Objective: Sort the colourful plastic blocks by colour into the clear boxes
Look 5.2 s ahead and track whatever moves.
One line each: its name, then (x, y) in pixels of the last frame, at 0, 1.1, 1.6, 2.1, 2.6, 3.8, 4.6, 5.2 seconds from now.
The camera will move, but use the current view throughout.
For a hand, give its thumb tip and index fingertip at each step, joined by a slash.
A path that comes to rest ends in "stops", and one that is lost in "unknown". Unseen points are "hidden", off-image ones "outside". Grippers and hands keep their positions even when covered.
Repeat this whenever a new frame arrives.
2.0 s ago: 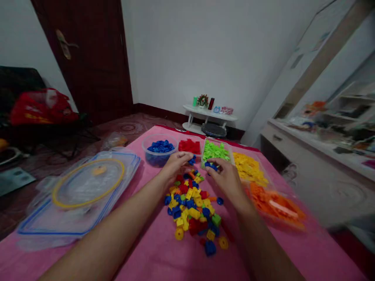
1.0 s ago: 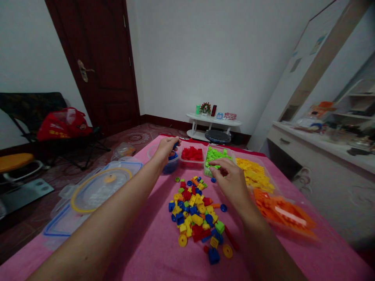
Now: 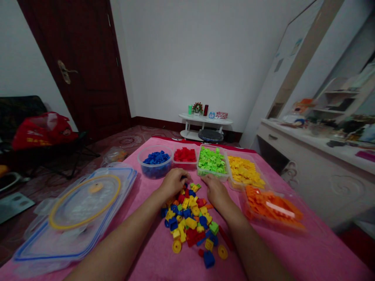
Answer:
pile of mixed colour blocks: (190, 218) (190, 218) (190, 218) (190, 218) (185, 207) (182, 204) stops
small blue round piece: hidden (201, 184) (191, 186) hidden hidden hidden hidden hidden
blue wheel piece: hidden (215, 184) (195, 184) hidden hidden hidden hidden hidden
handful of red blocks: hidden hidden hidden hidden hidden hidden (198, 175) (200, 184)
left hand: (187, 180)/(192, 180) (203, 187)/(203, 184) (199, 174)/(202, 177) (174, 148)/(175, 147) (221, 268)/(227, 233) (170, 192)/(177, 185) (190, 164)/(194, 159) (184, 167)/(185, 170)
right hand: (211, 187)/(201, 180) (217, 187)/(216, 188) (204, 173)/(201, 172) (203, 175)/(199, 175) (213, 169)/(210, 170) (215, 198)/(214, 195) (201, 171)/(198, 170) (197, 174)/(196, 175)

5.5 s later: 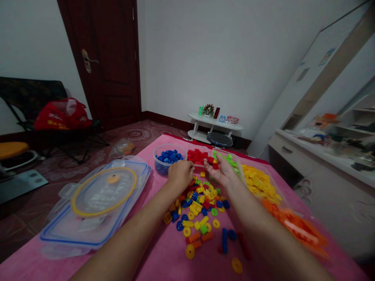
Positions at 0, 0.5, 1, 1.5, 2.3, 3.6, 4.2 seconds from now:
handful of red blocks: (212, 162) (214, 145) hidden hidden hidden hidden hidden
small yellow block: hidden (191, 157) (191, 157) (200, 158) (217, 160) hidden hidden
left hand: (193, 168)/(193, 170) (193, 172)/(194, 174) (195, 180)/(196, 181) (195, 176)/(197, 175) (198, 169)/(200, 165) unknown
right hand: (215, 149)/(211, 152) (223, 135)/(217, 138) (196, 157)/(192, 152) (194, 152)/(195, 154) (215, 153)/(214, 159) (228, 179)/(225, 176) (210, 200)/(209, 196)

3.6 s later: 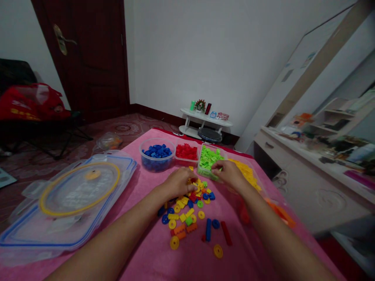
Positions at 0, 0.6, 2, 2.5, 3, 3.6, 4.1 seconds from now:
handful of yellow blocks: hidden hidden (200, 174) (241, 168) hidden hidden hidden
few red blocks: hidden hidden hidden hidden hidden (192, 198) (203, 191)
right hand: (214, 172)/(212, 170) (197, 193)/(196, 189) (208, 167)/(201, 169) (246, 165)/(244, 161) (271, 162)/(255, 158) (194, 205)/(194, 197) (205, 196)/(202, 195)

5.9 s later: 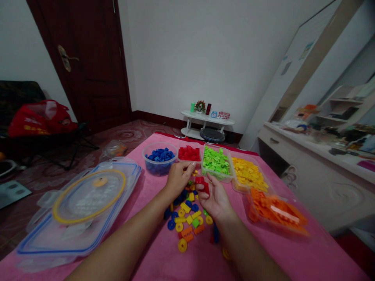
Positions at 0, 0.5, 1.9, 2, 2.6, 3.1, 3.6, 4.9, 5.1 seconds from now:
pile of mixed colour blocks: (187, 214) (187, 214) (191, 202) (191, 204) (188, 214) (196, 213) stops
small green block: hidden hidden hidden hidden hidden hidden hidden (203, 188) (212, 192)
left hand: (196, 164)/(195, 175) (195, 184)/(196, 173) (193, 161)/(198, 171) (192, 159)/(196, 170) (184, 173)/(186, 176) (188, 181)/(191, 181) (193, 193)/(197, 188) (207, 185)/(204, 182) (199, 185)/(199, 182)

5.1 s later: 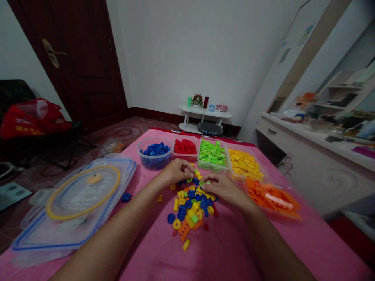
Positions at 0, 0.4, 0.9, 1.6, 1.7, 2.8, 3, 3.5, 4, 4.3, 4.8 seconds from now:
small green block: (207, 183) (218, 153) hidden hidden hidden hidden hidden hidden hidden hidden hidden
green ring piece: hidden hidden (165, 185) (165, 185) (165, 185) (165, 185) (165, 185) (165, 185) (165, 185) (171, 176) (178, 164)
left hand: (194, 177)/(194, 174) (190, 166)/(191, 166) (178, 168)/(179, 169) (184, 170)/(183, 173) (188, 167)/(187, 170) unknown
right hand: (203, 188)/(200, 185) (214, 156)/(218, 145) (196, 172)/(188, 167) (195, 176)/(189, 172) (195, 175)/(190, 173) (244, 142)/(239, 139) (242, 143)/(237, 140) (199, 177)/(190, 171) (203, 183)/(201, 182) (205, 181)/(203, 183) (205, 172)/(200, 171)

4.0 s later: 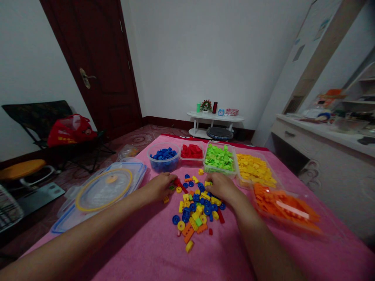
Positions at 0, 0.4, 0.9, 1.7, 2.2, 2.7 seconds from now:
green ring piece: (172, 188) (177, 180) (184, 168) (204, 170) (206, 170) (221, 169)
left hand: (172, 191)/(178, 184) (176, 190)/(182, 186) (185, 175)/(189, 174) (207, 173)/(206, 162) (208, 172)/(206, 167) (205, 181)/(205, 181)
right hand: (209, 187)/(207, 186) (210, 185)/(208, 187) (210, 176)/(205, 175) (204, 178)/(197, 167) (199, 178)/(197, 168) (216, 172)/(215, 164)

